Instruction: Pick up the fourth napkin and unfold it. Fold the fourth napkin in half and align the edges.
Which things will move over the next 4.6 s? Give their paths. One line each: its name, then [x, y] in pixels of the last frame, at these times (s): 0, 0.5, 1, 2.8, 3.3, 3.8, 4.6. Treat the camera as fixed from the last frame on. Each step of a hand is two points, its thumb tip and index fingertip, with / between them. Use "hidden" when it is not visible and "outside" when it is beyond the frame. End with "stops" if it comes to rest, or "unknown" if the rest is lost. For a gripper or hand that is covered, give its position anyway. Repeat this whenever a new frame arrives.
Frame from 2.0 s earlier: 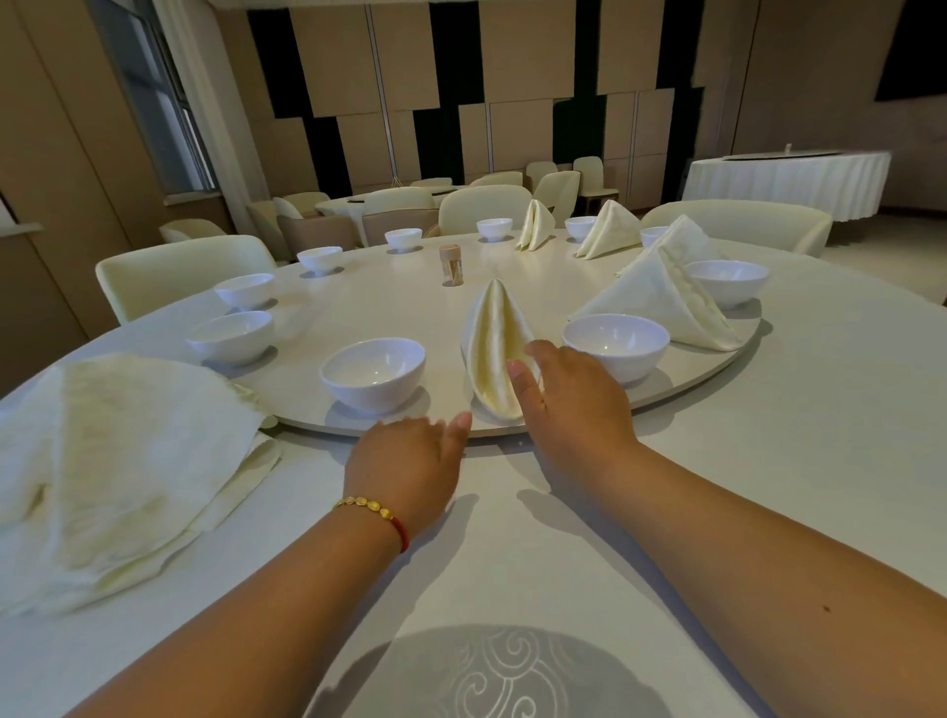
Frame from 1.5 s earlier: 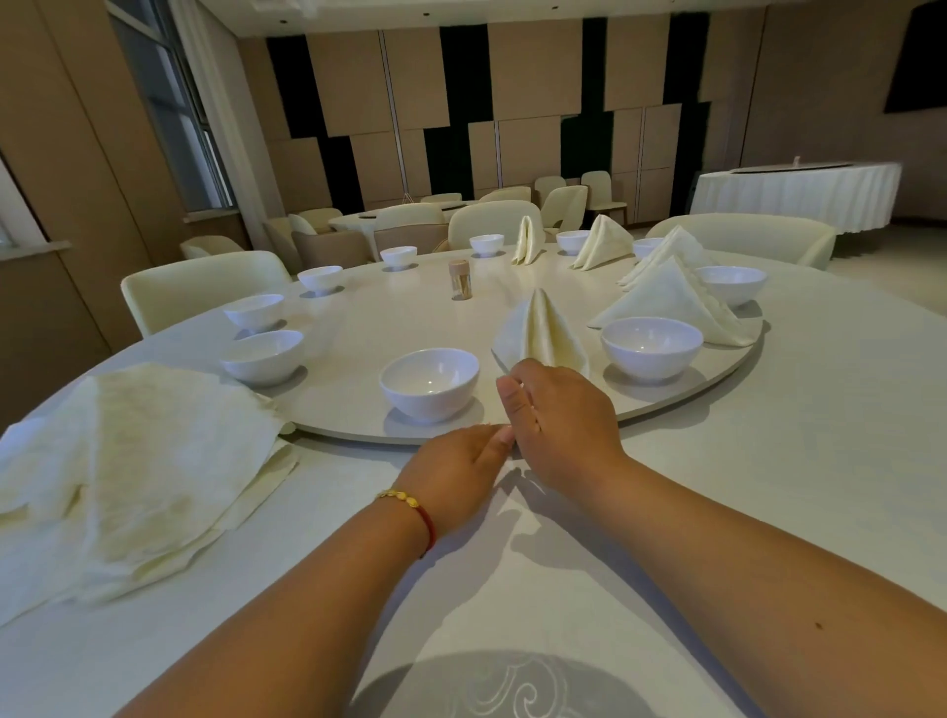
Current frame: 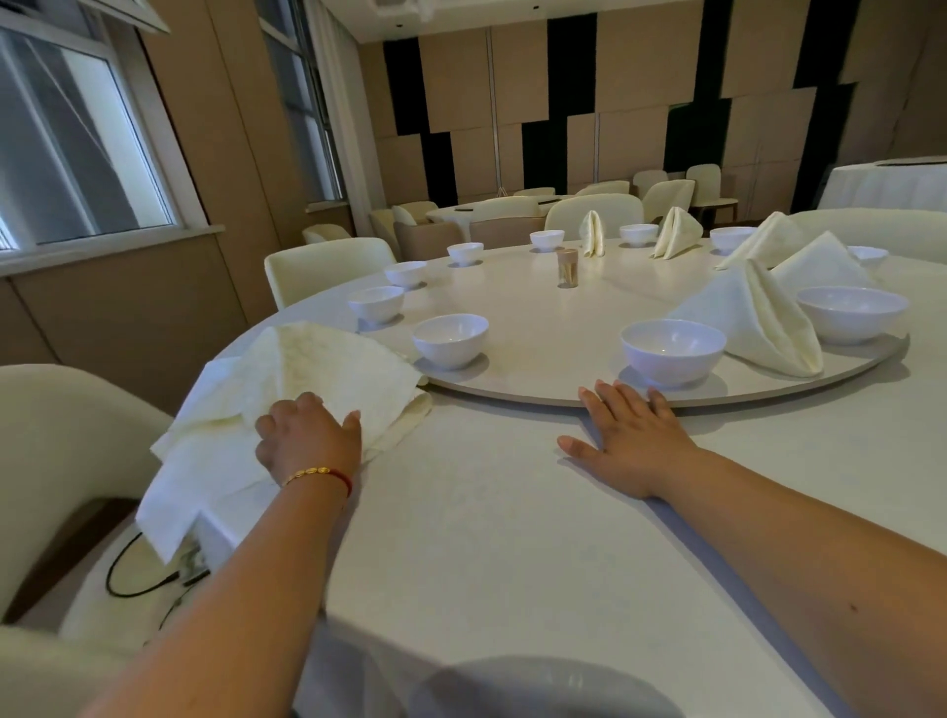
cream patterned cloth napkin: [318, 388] [310, 387] [462, 433] [528, 417] [565, 409] [565, 409] [622, 484]
left hand: [350, 411]/[310, 405] [348, 407]/[338, 426] [672, 431]/[677, 448] [472, 336]/[459, 346] [528, 331]/[528, 328] [456, 605]/[474, 557] [514, 556]/[460, 571]
right hand: [562, 439]/[581, 385] [574, 435]/[589, 387] [748, 339]/[683, 334] unknown

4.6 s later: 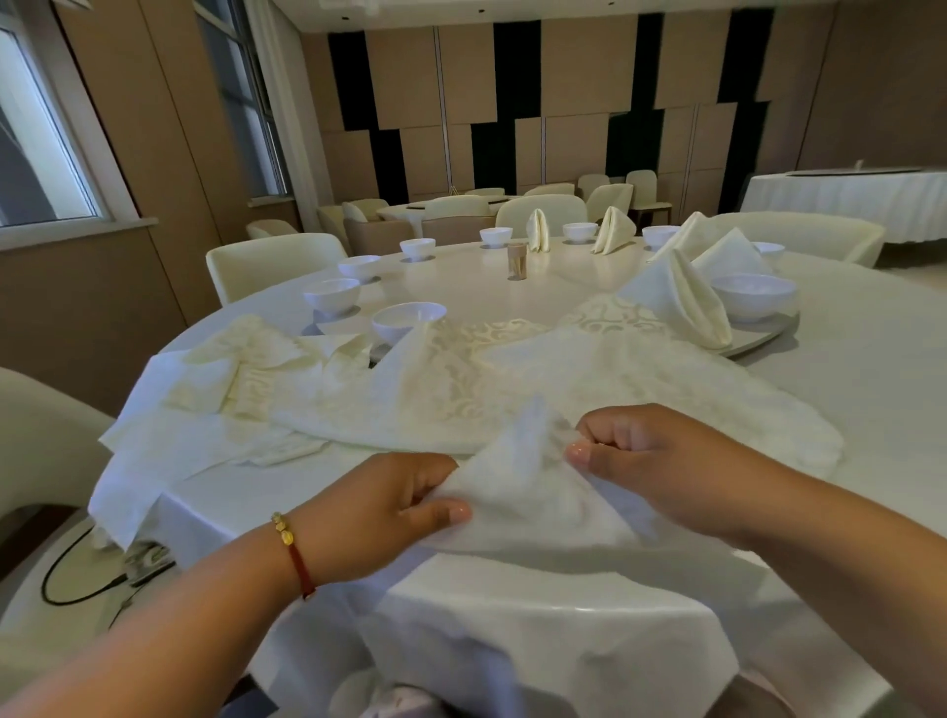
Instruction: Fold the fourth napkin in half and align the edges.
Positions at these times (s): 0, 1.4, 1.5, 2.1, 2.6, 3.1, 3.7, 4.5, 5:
cream patterned cloth napkin: [555, 422] [494, 509] [497, 507] [556, 495] [545, 497] [537, 480] [554, 457] [544, 457] [540, 463]
left hand: [469, 497]/[422, 510] [424, 401]/[407, 405] [425, 403]/[403, 399] [485, 384]/[474, 381] [486, 371]/[480, 387] [492, 355]/[482, 371] [518, 352]/[487, 340] [527, 504]/[517, 448] [473, 508]/[465, 452]
right hand: [562, 442]/[612, 469] [518, 383]/[530, 375] [535, 397]/[556, 390] [618, 404]/[644, 395] [589, 392]/[615, 390] [565, 374]/[585, 378] [531, 480]/[536, 433] [526, 513]/[538, 457] [597, 514]/[608, 449]

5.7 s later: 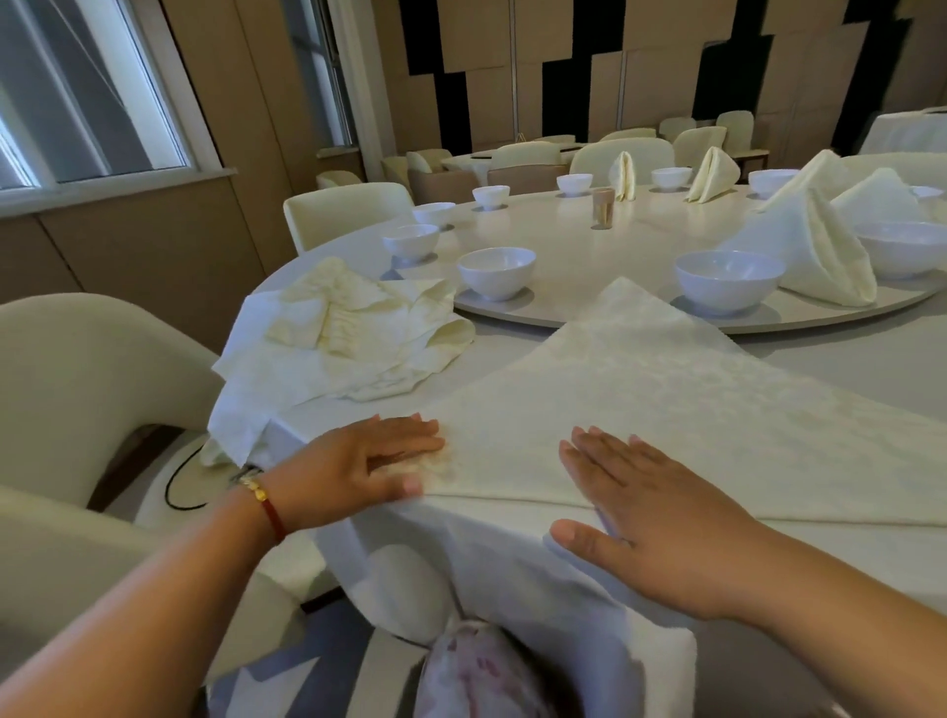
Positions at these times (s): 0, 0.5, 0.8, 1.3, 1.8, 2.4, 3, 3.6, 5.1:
cream patterned cloth napkin: [629, 415] [634, 417] [640, 418] [604, 481] [631, 481] [633, 485] [626, 493] [668, 456] [699, 482]
left hand: [429, 488]/[456, 440] [340, 392]/[341, 398] [399, 313]/[390, 322] [507, 340]/[477, 363] [543, 357]/[517, 370] [555, 363]/[529, 373] [551, 362]/[556, 365] [564, 362]/[553, 368] [607, 405]/[554, 363]
right hand: [560, 530]/[551, 434] [474, 501]/[510, 468] [500, 451]/[535, 482] [578, 387]/[593, 399] [607, 411]/[597, 386] [608, 407]/[595, 386] [589, 384]/[570, 395] [639, 570]/[544, 499] [943, 446]/outside

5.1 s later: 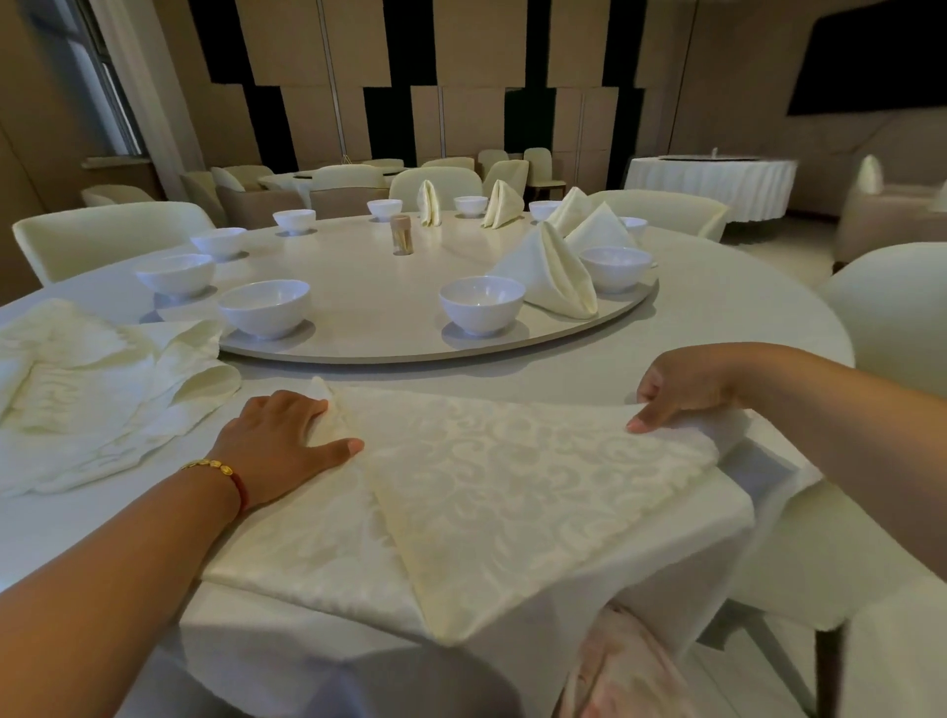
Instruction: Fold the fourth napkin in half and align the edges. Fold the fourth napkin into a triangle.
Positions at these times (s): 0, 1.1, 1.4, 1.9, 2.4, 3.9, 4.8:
cream patterned cloth napkin: [459, 503] [411, 502] [396, 518] [391, 511] [389, 503] [382, 502] [366, 330]
left hand: [360, 446]/[326, 403] [339, 423]/[325, 397] [329, 424]/[325, 395] [330, 424]/[325, 395] [323, 406]/[353, 395] [312, 449]/[262, 446] [301, 232]/[263, 254]
right hand: [627, 433]/[663, 422] [429, 356]/[424, 360] [384, 403]/[387, 408] [365, 398]/[377, 408] [348, 358]/[362, 379] [384, 416]/[419, 393] [406, 229]/[444, 240]

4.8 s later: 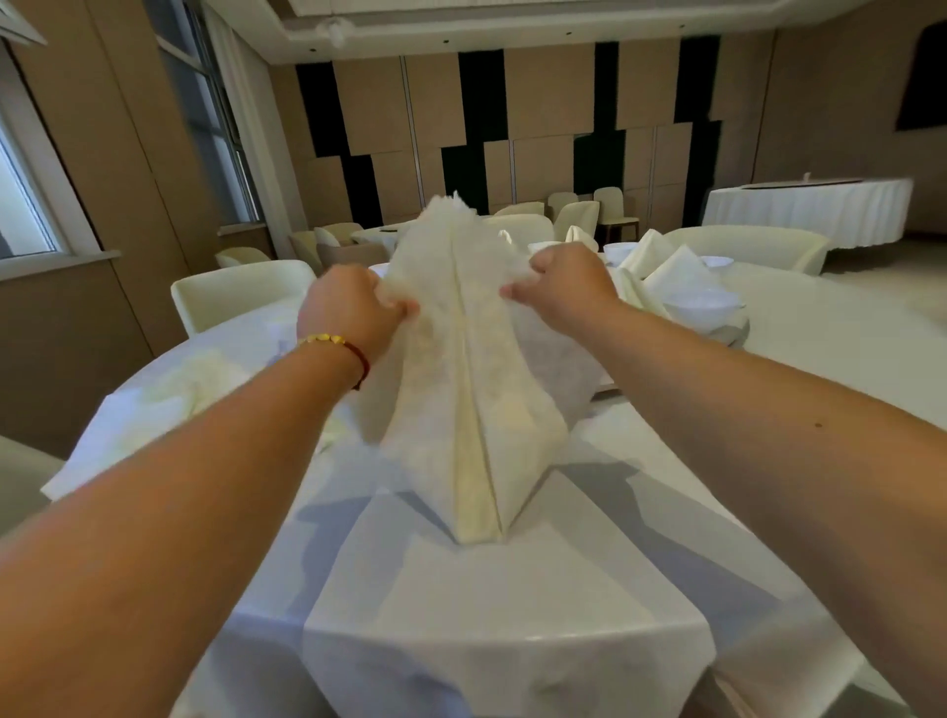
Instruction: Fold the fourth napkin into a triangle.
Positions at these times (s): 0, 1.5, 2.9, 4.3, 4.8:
cream patterned cloth napkin: [466, 378] [496, 534] [516, 539] [513, 576] [521, 570]
left hand: [415, 295]/[386, 316] [456, 525]/[408, 521] [484, 510]/[504, 490] [537, 522]/[525, 466] [531, 525]/[517, 466]
right hand: [501, 288]/[536, 297] [533, 499]/[568, 504] [450, 456]/[451, 448] [518, 496]/[501, 433] [544, 554]/[512, 481]

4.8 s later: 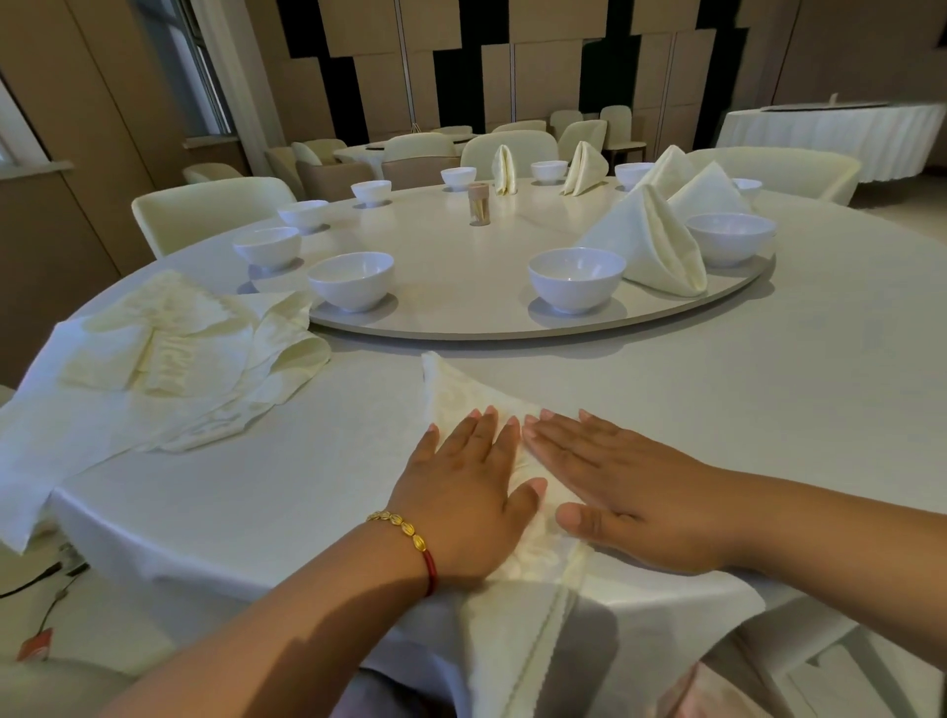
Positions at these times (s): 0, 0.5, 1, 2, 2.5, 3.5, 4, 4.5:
cream patterned cloth napkin: [525, 526] [511, 534] [503, 490] [489, 423] [489, 419] [483, 436] [472, 441] [472, 435]
left hand: [537, 476]/[521, 409] [499, 580]/[517, 468] [484, 509]/[521, 510] [439, 387]/[429, 408] [444, 377]/[414, 344] [500, 434]/[475, 374] [451, 390]/[448, 358] [469, 439]/[467, 385]
right hand: [557, 515]/[516, 427] [581, 535]/[518, 444] [563, 458]/[518, 446] [539, 384]/[560, 423] [543, 392]/[560, 426] [471, 397]/[469, 337] [457, 476]/[464, 400] [455, 470]/[462, 399]

